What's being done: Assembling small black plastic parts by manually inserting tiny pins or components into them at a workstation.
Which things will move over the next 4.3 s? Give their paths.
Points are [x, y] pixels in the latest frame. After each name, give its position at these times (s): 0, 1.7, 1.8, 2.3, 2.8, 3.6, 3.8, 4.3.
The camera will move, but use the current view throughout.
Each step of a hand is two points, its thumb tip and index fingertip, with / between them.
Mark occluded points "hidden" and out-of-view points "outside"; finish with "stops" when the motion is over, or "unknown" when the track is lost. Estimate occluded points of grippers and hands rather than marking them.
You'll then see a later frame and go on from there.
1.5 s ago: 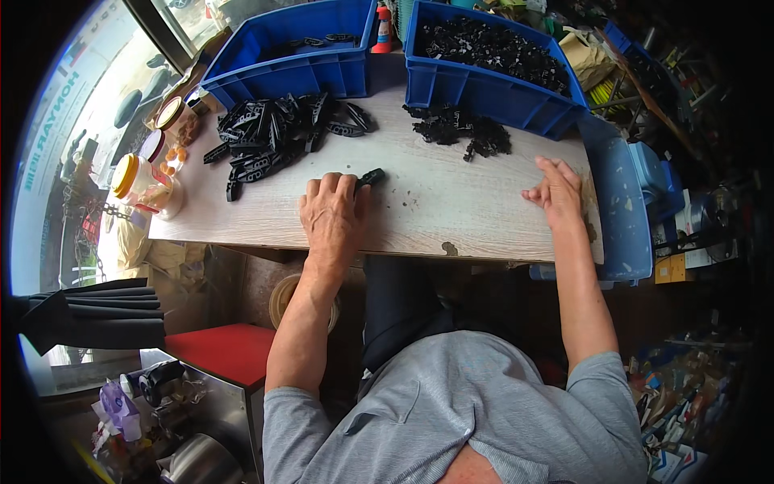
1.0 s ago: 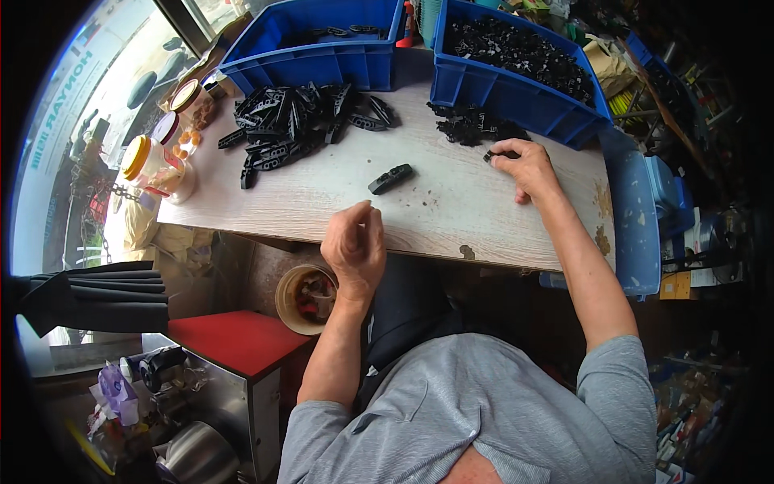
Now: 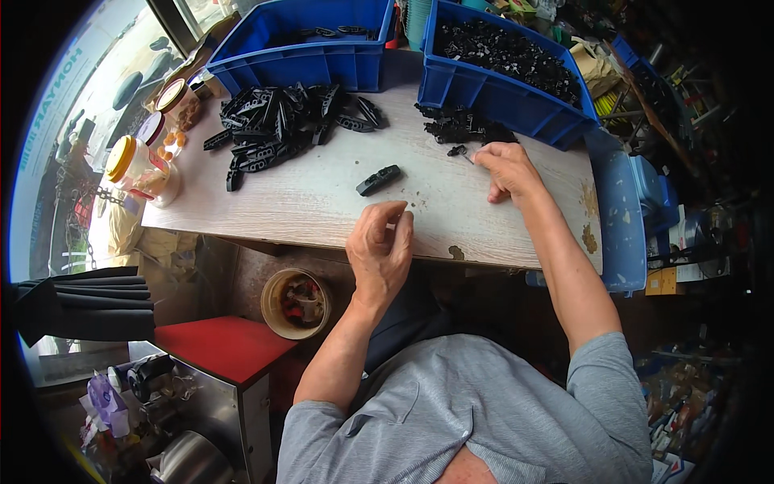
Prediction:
black oblong plastic housing: [379, 180] [410, 185] [410, 183] [460, 199] [451, 198] [435, 220] [442, 222] [568, 174]
black oblong plastic housing: [233, 177] [233, 177] [233, 177] [233, 177] [233, 177] [233, 177] [233, 177] [219, 170]
small black plastic insert: [466, 154] [466, 191] [467, 191] [476, 192] [463, 191] hidden hidden hidden
left hand: [406, 216]/[403, 207] [406, 199]/[401, 182] [405, 199]/[400, 181] [468, 205]/[460, 193] [462, 194]/[459, 192] [438, 210]/[439, 210] [394, 201]/[382, 191] [219, 178]/[210, 178]
right hand: [473, 156]/[476, 163] [476, 186]/[474, 189] [478, 186]/[476, 189] [487, 185]/[483, 183] [473, 189]/[470, 185] [451, 201]/[461, 221] [467, 199]/[472, 220] [582, 170]/[574, 187]

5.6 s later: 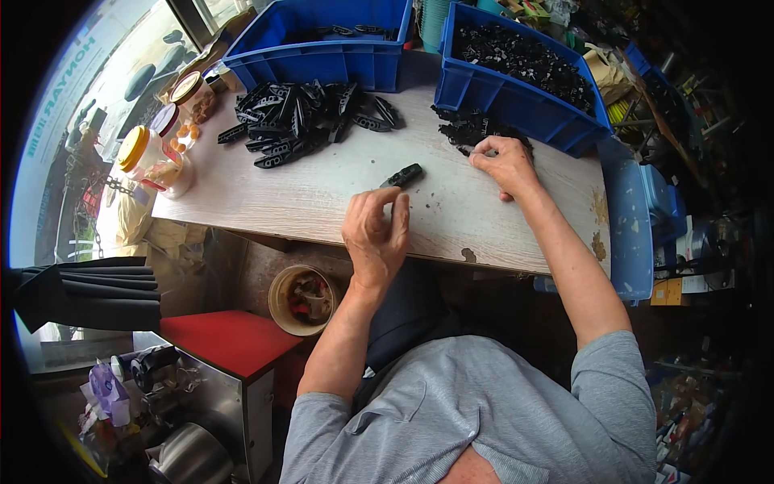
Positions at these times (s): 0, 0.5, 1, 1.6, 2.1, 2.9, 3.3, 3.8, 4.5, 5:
black oblong plastic housing: [403, 178] [403, 178] [403, 178] [414, 181] [454, 196] [459, 198] [482, 197] [618, 186] hidden hidden
black oblong plastic housing: [371, 123] [371, 123] [371, 123] [371, 123] [371, 123] [371, 123] [371, 123] [380, 112] [419, 163] [419, 163]
small black plastic insert: [466, 151] [460, 201] [442, 199] [462, 189] [470, 190] hidden hidden hidden hidden hidden
small black plastic insert: hidden hidden hidden hidden hidden hidden hidden hidden [512, 156] [497, 187]
left hand: [402, 199]/[396, 194] [456, 211]/[455, 198] [434, 193]/[438, 195] [414, 193]/[407, 180] [469, 201]/[461, 191] [453, 189]/[453, 190] [439, 171]/[436, 152] [403, 137]/[412, 112] [460, 191]/[456, 169] [489, 195]/[489, 177]
right hand: [473, 157]/[476, 154] [463, 196]/[461, 207] [450, 201]/[448, 194] [476, 186]/[472, 185] [479, 186]/[476, 184] [467, 185]/[472, 207] [506, 185]/[508, 209] [605, 185]/[597, 193] [517, 159]/[521, 163] [506, 186]/[508, 196]

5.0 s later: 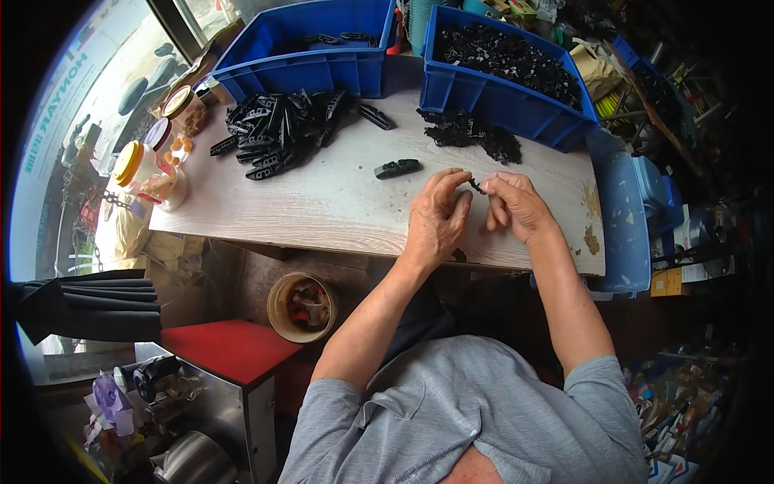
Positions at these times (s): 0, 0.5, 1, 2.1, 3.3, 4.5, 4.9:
black oblong plastic housing: [397, 168] [397, 168] [399, 171] [463, 192] [504, 185] hidden hidden
black oblong plastic housing: [375, 116] [375, 116] [375, 116] [375, 116] [375, 116] [405, 134] [406, 145]
left hand: [468, 194]/[467, 176] [460, 178]/[462, 182] [417, 178]/[404, 165] [481, 195]/[474, 186] [435, 135]/[430, 118] [407, 140]/[396, 130] [450, 188]/[445, 172]
right hand: [485, 184]/[488, 194] [482, 179]/[477, 184] [481, 182]/[480, 185] [486, 183]/[484, 179] [527, 175]/[525, 193] [506, 152]/[508, 153] [507, 155]/[507, 160]

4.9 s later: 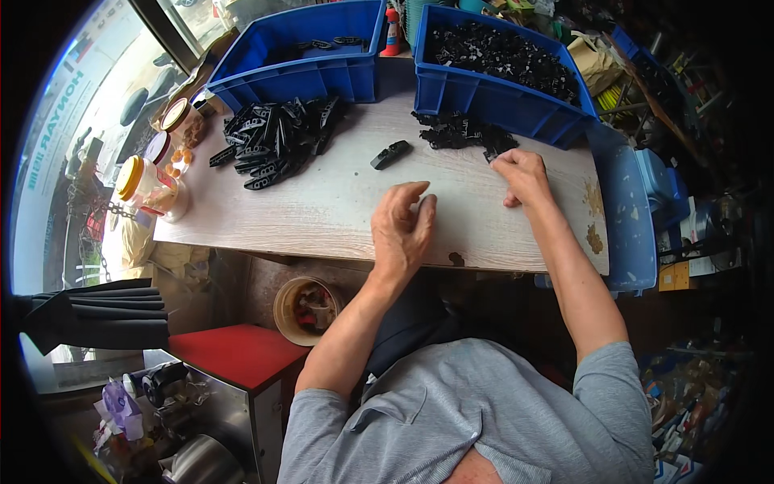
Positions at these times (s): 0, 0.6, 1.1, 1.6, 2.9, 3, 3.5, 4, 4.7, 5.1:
black oblong plastic housing: [391, 155] [391, 155] [391, 155] [410, 174] [414, 207] [420, 206] [428, 199] [437, 196] [455, 200] [515, 181]
small black plastic insert: [490, 157] [470, 190] [456, 195] [459, 181] [427, 199] [431, 199] [439, 193] hidden hidden hidden
left hand: [432, 200]/[427, 185] [462, 193]/[461, 186] [445, 189]/[443, 187] [408, 183]/[401, 168] [422, 205]/[420, 199] [425, 208]/[423, 197] [434, 200]/[433, 195] [430, 189]/[431, 192] [361, 132]/[348, 118] [344, 120]/[348, 107]
right hand: [495, 161]/[496, 166] [478, 180]/[473, 191] [463, 191]/[462, 194] [472, 176]/[469, 178] [437, 194]/[439, 192] [440, 193]/[440, 191] [448, 187]/[448, 184] [447, 183]/[451, 198] [475, 187]/[481, 211] [536, 177]/[535, 198]

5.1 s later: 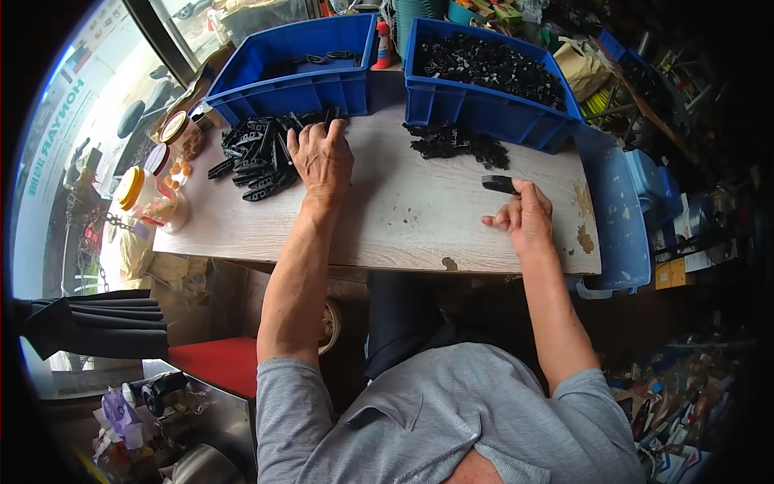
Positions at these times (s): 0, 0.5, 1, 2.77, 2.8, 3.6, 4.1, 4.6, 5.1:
black oblong plastic housing: hidden [381, 163] [398, 170] [381, 182] [381, 182] [403, 184] [430, 204] [448, 211] [450, 207]
small black plastic insert: hidden hidden hidden [481, 196] [479, 196] [475, 196] [465, 197] [458, 205] hidden
left hand: [338, 132]/[341, 120] [384, 175]/[389, 161] [399, 177]/[392, 162] [472, 187]/[468, 187] [471, 189]/[465, 186] [400, 203]/[400, 192] [434, 212]/[422, 201] [460, 216]/[454, 205] [443, 203]/[444, 206]
right hand: [520, 179]/[519, 199] [566, 172]/[565, 180] [507, 162]/[511, 165] [487, 190]/[485, 191] [486, 192]/[485, 193] [482, 192]/[483, 196] [478, 195]/[475, 196] [465, 201]/[464, 198] [459, 198]/[459, 206]

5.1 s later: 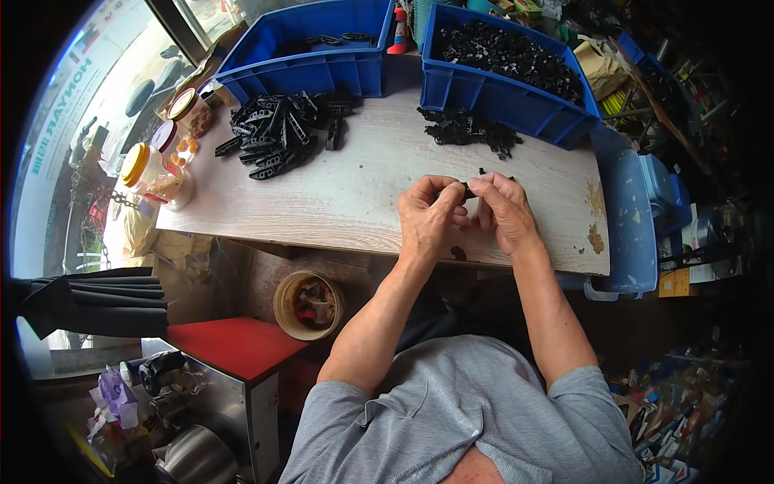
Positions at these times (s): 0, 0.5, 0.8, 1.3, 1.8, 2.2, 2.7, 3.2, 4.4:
black oblong plastic housing: [466, 191] [474, 200] [576, 176] hidden hidden hidden hidden hidden hidden
black oblong plastic housing: [335, 134] [335, 134] [341, 129] [417, 155] [393, 163] [393, 163] [393, 163] [402, 161] [457, 199]
small black plastic insert: hidden hidden [513, 185] [513, 185] [509, 184] [480, 195] [473, 192] [479, 194] hidden
left hand: [459, 185]/[459, 189] [448, 179]/[436, 171] [354, 149]/[346, 135] [410, 185]/[420, 168] [479, 201]/[474, 195] [474, 184]/[477, 185] [467, 191]/[467, 188] [399, 174]/[392, 158] [451, 191]/[452, 194]
right hand: [476, 181]/[475, 190] [495, 185]/[496, 202] [588, 175]/[581, 187] [544, 173]/[545, 186] [508, 176]/[514, 186] [487, 186]/[484, 190] [479, 192]/[476, 187] [492, 189]/[490, 189] [469, 190]/[469, 199]

